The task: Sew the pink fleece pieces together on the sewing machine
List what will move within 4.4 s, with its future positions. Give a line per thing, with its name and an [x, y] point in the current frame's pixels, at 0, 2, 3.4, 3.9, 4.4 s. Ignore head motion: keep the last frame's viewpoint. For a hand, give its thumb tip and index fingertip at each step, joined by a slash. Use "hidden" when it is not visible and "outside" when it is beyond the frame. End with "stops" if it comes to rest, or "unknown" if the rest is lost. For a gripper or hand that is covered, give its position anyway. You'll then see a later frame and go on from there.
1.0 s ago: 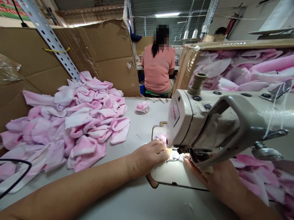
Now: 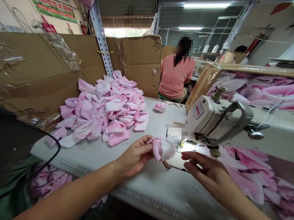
sewn pink and white fleece piece: [162, 149] [149, 158] hidden hidden hidden
metal tweezers: [193, 163] hidden hidden hidden [147, 168]
left hand: [156, 144]/[156, 143] [153, 147]/[154, 149] [135, 89]/[133, 88] [130, 92]/[128, 90] [136, 86]/[134, 83]

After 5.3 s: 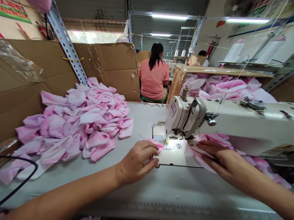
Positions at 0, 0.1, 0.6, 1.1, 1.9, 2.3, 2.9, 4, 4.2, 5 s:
metal tweezers: [209, 155] [213, 159] [180, 182] [175, 181] [167, 181] [175, 185] [171, 153] [177, 187] [176, 185] [176, 184]
oblong folded pink fleece piece: [155, 144] [149, 133] [149, 133] [149, 133] [149, 133] [149, 133] [149, 133] [149, 133] [149, 133] [144, 139]
pale pink fleece piece with label: [198, 152] [195, 154] [163, 188] [156, 163] [162, 164] [163, 165] [163, 163] [162, 161] [162, 160] [161, 158]
left hand: [158, 160]/[161, 158] [169, 171]/[170, 156] [164, 172]/[168, 174] [158, 158]/[163, 158] [158, 167]/[170, 160] [163, 162]/[163, 163] [160, 162]/[163, 165] [162, 163]/[163, 165] [162, 164]/[164, 167] [140, 136]/[141, 138]
right hand: [201, 156]/[195, 152] [204, 163]/[197, 160] [190, 173]/[171, 164] [189, 161]/[174, 154] [175, 170]/[162, 162] [180, 177]/[165, 165] [168, 153]/[169, 157] [175, 174]/[164, 162] stops

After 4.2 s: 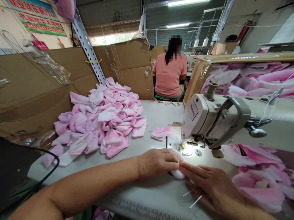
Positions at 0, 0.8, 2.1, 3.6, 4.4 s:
metal tweezers: [193, 197] [194, 195] [193, 193] [187, 183] [188, 184]
oblong folded pink fleece piece: [161, 133] [157, 139] [162, 138] [182, 146] [180, 143]
pale pink fleece piece with label: [176, 165] [176, 162] stops
left hand: [176, 169]/[180, 173] [153, 136]/[154, 138] [154, 140]/[160, 136] [177, 155]/[177, 156] [181, 151]/[180, 151]
right hand: [191, 182]/[178, 168] [192, 183]/[179, 169] [191, 182]/[178, 167] [189, 173]/[179, 158] [190, 172]/[180, 161]

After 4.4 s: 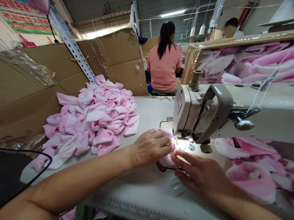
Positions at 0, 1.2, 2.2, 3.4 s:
left hand: [171, 148]/[171, 148] [171, 155]/[171, 154] [172, 160]/[174, 158] [173, 155]/[177, 152]

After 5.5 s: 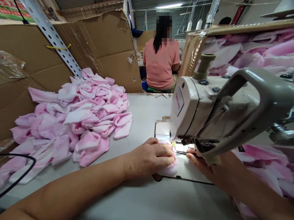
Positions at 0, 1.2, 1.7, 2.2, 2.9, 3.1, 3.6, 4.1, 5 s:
metal tweezers: [184, 153] [183, 147] [184, 145] [183, 146] [185, 155] [183, 155] [183, 158] [182, 153] [180, 156]
oblong folded pink fleece piece: [167, 147] hidden [167, 146] [168, 147] [169, 148] [169, 148] [171, 146] [169, 143] [167, 136]
pale pink fleece piece with label: [169, 166] hidden [169, 157] [169, 156] [170, 155] [169, 155] [171, 158] [170, 153] [171, 148]
right hand: [196, 156]/[194, 157] [194, 153]/[190, 148] [196, 159]/[195, 159] [197, 159]/[193, 156] [195, 155]/[192, 158] [190, 157]/[191, 163] [190, 158]/[195, 165] [191, 156]/[192, 160] [188, 154]/[187, 160]

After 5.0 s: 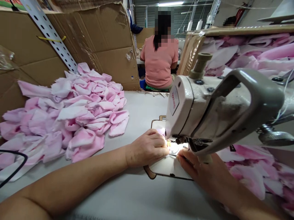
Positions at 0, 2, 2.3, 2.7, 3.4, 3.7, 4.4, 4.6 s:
metal tweezers: [175, 155] outside outside [262, 201] [192, 201] [191, 188] [189, 190] [184, 173]
oblong folded pink fleece piece: [162, 136] [161, 132] [161, 135] [160, 143] [157, 151] stops
pale pink fleece piece with label: [166, 147] [164, 145] [164, 147] [163, 159] [156, 165] stops
small pink fleece petal: hidden outside [279, 181] [246, 185] [172, 194] [170, 191] [174, 199] [169, 190]
left hand: [168, 152]/[169, 155] [164, 155]/[162, 154] [165, 159]/[155, 155] [165, 180]/[162, 175] [177, 193]/[175, 185] [177, 192]/[172, 185] [174, 197]/[170, 195] [171, 187]/[165, 190]
right hand: [182, 154]/[181, 159] outside/[289, 188] [283, 200]/[263, 181] unknown

